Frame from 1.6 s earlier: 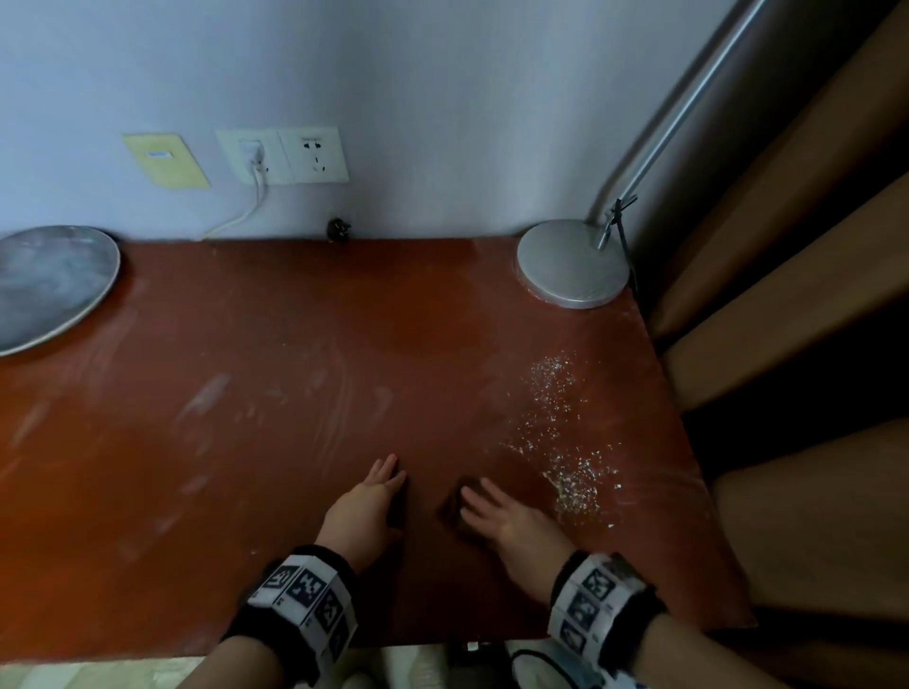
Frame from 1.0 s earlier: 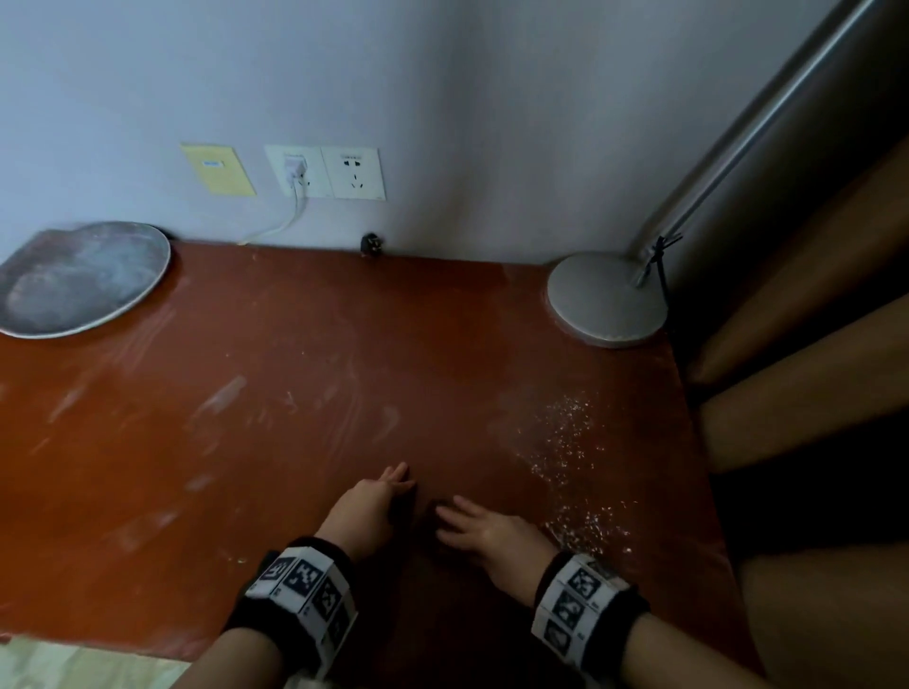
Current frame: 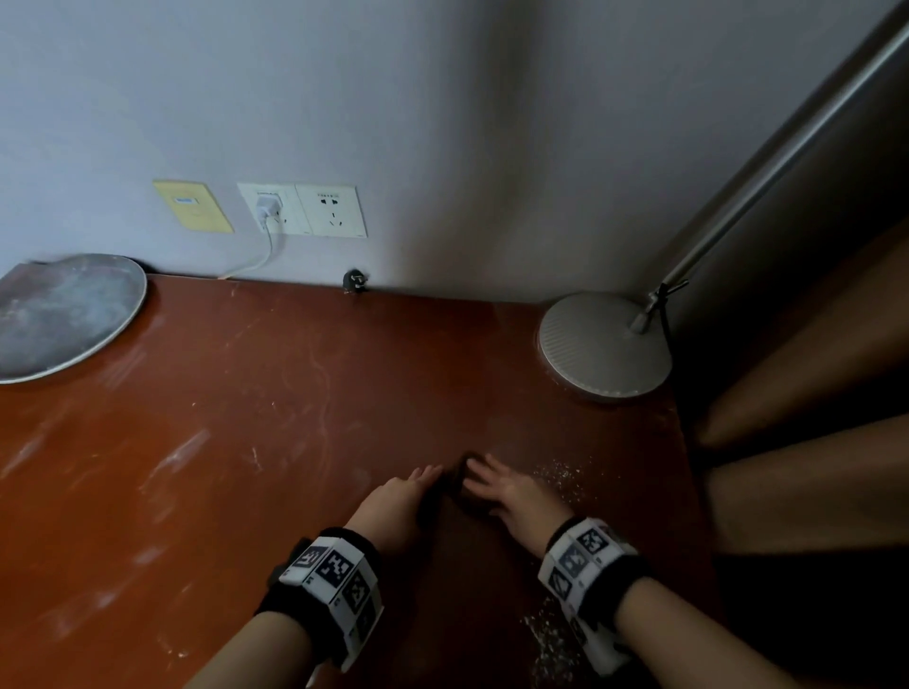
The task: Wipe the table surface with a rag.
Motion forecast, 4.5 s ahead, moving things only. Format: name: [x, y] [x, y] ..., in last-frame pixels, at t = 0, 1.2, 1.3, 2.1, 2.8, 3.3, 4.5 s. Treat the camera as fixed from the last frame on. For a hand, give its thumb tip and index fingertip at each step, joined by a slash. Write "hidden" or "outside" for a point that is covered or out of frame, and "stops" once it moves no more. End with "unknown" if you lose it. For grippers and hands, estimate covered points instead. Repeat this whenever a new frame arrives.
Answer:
brown rag: [466, 482] [472, 390] [466, 363] [493, 371] [503, 303] [520, 309] [511, 388]
left hand: [422, 509]/[446, 451] [469, 404]/[477, 378] [463, 370]/[468, 332] [496, 382]/[503, 339] [502, 320]/[517, 294] [515, 324]/[536, 301] [504, 408]/[532, 380]
right hand: [498, 498]/[459, 468] [507, 438]/[509, 373] [506, 438]/[508, 373] [503, 420]/[501, 357] [506, 472]/[510, 418] [503, 452]/[512, 394] [537, 430]/[533, 380]

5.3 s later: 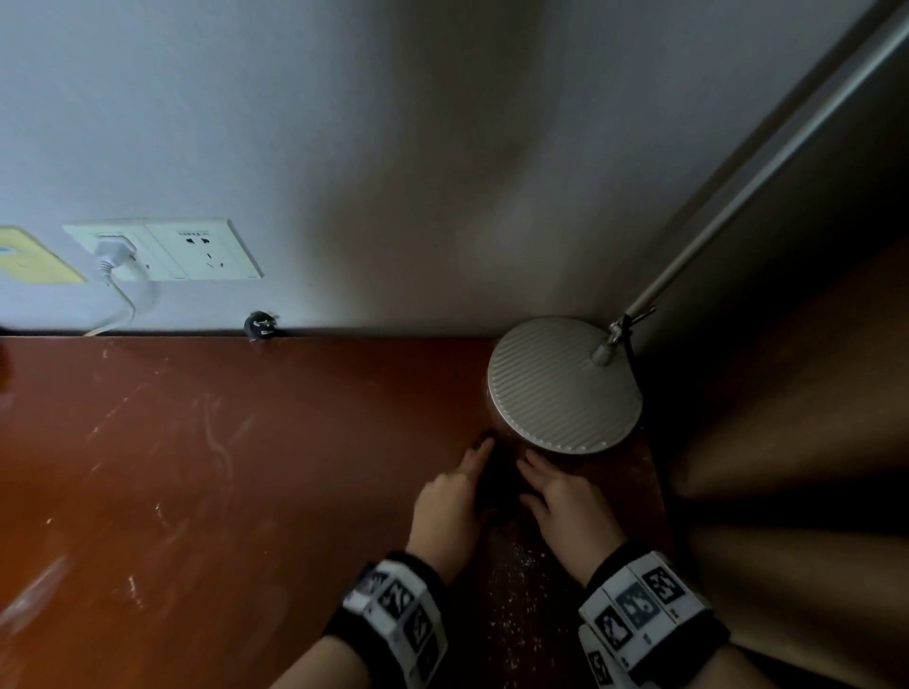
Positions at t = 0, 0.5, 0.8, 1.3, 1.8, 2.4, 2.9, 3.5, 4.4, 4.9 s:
brown rag: [498, 473] [488, 472] [437, 538] [440, 517] [547, 485] [636, 478] [557, 502] [407, 677] outside outside
left hand: [494, 499]/[495, 425] [426, 538]/[441, 466] [423, 526]/[438, 461] [407, 595]/[378, 506] [428, 607]/[433, 521] [427, 598]/[432, 516] [420, 612]/[436, 527] outside/[399, 667] outside outside
right hand: [516, 481]/[508, 437] [495, 517]/[481, 476] [455, 591]/[422, 594] [474, 520]/[425, 490] [565, 501]/[525, 457] [634, 487]/[631, 447] [570, 532]/[538, 483] outside/[394, 639] outside outside

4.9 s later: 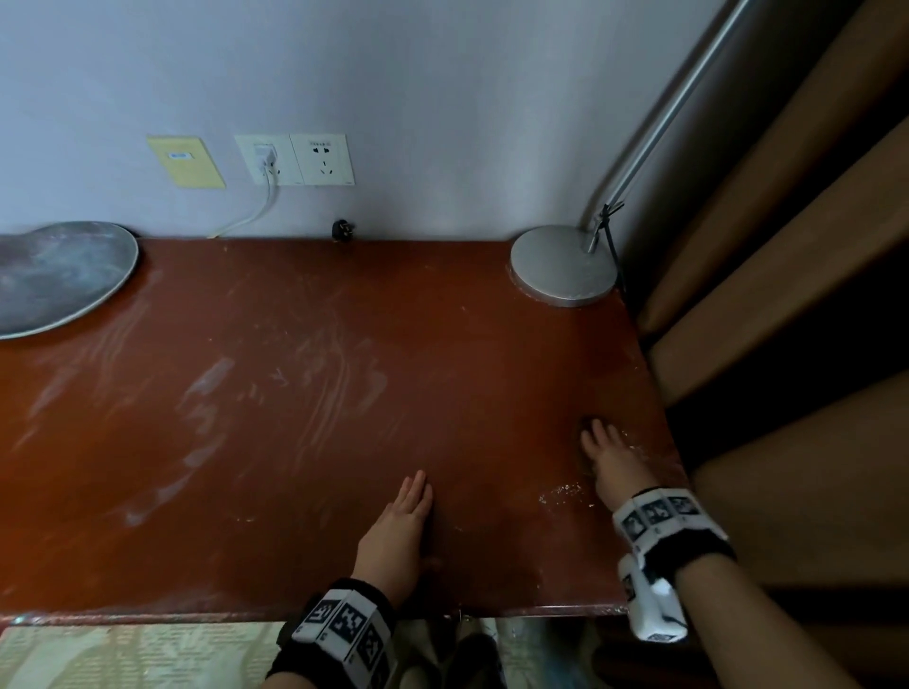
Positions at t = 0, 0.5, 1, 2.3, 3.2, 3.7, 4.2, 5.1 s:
brown rag: [594, 438] [568, 481] [504, 523] [636, 502] [608, 401] [613, 352] [562, 351] [557, 428]
left hand: [439, 545]/[433, 464] [438, 554]/[430, 472] [423, 575]/[430, 485] [489, 523]/[512, 459] [484, 438]/[518, 404] [496, 417]/[495, 354] [472, 409]/[477, 357] [384, 535]/[409, 455]
right hand: [610, 467]/[580, 417] [587, 507]/[556, 450] [522, 598]/[493, 546] [669, 533]/[640, 465] [634, 433]/[604, 379] [631, 380]/[607, 334] [593, 378]/[553, 336] [578, 468]/[558, 401]

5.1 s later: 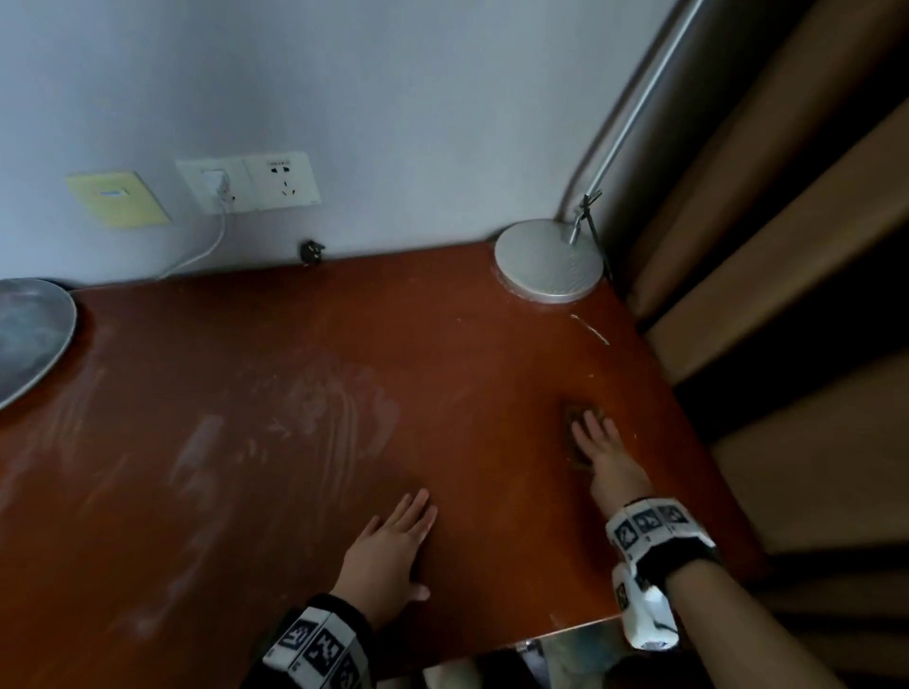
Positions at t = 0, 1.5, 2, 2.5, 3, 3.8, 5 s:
brown rag: [581, 433] [617, 312] [626, 311] [656, 337] [557, 356] [597, 442] [732, 519]
left hand: [432, 582]/[439, 490] [504, 397]/[491, 353] [504, 403]/[492, 355] [496, 425]/[489, 377] [491, 458]/[483, 408] [495, 536]/[481, 447] [507, 603]/[499, 499]
right hand: [609, 470]/[578, 405] [626, 331]/[607, 296] [632, 333]/[621, 306] [673, 341]/[658, 335] [594, 383]/[560, 351] [620, 474]/[588, 444] [753, 561]/[731, 518]

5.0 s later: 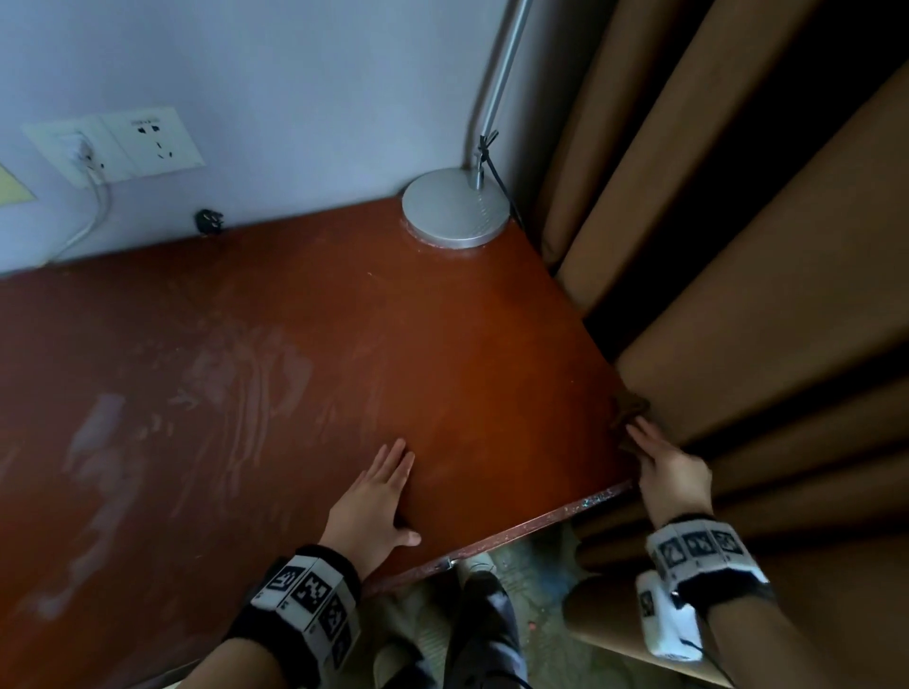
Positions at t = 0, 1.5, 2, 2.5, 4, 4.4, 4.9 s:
brown rag: [629, 419] [456, 370] [377, 303] [272, 335] [171, 442] [129, 512] [177, 564]
left hand: [426, 525]/[412, 432] [443, 395]/[446, 353] [376, 299]/[374, 289] [270, 348]/[279, 305] [171, 453]/[196, 412] [144, 523]/[151, 473] [190, 586]/[199, 537]
right hand: [647, 452]/[629, 419] [466, 388]/[450, 349] [456, 343]/[450, 295] [407, 350]/[407, 302] [334, 463]/[346, 389] [325, 498]/[332, 417] [404, 515]/[405, 436]

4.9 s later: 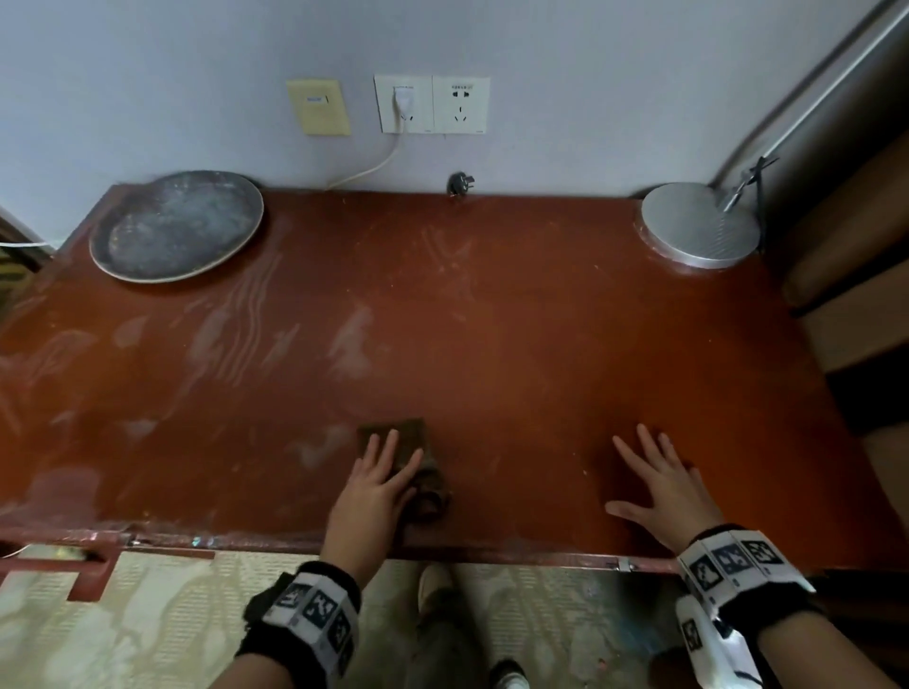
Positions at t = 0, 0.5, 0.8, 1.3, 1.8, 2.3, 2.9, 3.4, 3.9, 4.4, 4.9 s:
brown rag: [405, 463] [515, 442] [596, 494] [342, 472] [295, 494] [310, 476] [391, 389] [421, 303] [475, 260] [482, 243] [434, 239]
left hand: [411, 485]/[424, 448] [521, 456]/[533, 416] [583, 591]/[588, 535] [348, 491]/[359, 458] [301, 533]/[322, 495] [291, 557]/[319, 505] [389, 398]/[411, 369] [328, 364]/[317, 293] [345, 336]/[328, 266] [353, 318]/[330, 253] [354, 311]/[325, 241]
right hand: [601, 503]/[615, 430] [608, 508]/[613, 432] [614, 503]/[615, 431] [489, 504]/[491, 419] [388, 492]/[379, 409] [407, 466]/[405, 391] [417, 421]/[411, 368] [440, 332]/[405, 286] [483, 287]/[460, 254] [495, 277]/[469, 239] [441, 263]/[415, 243]

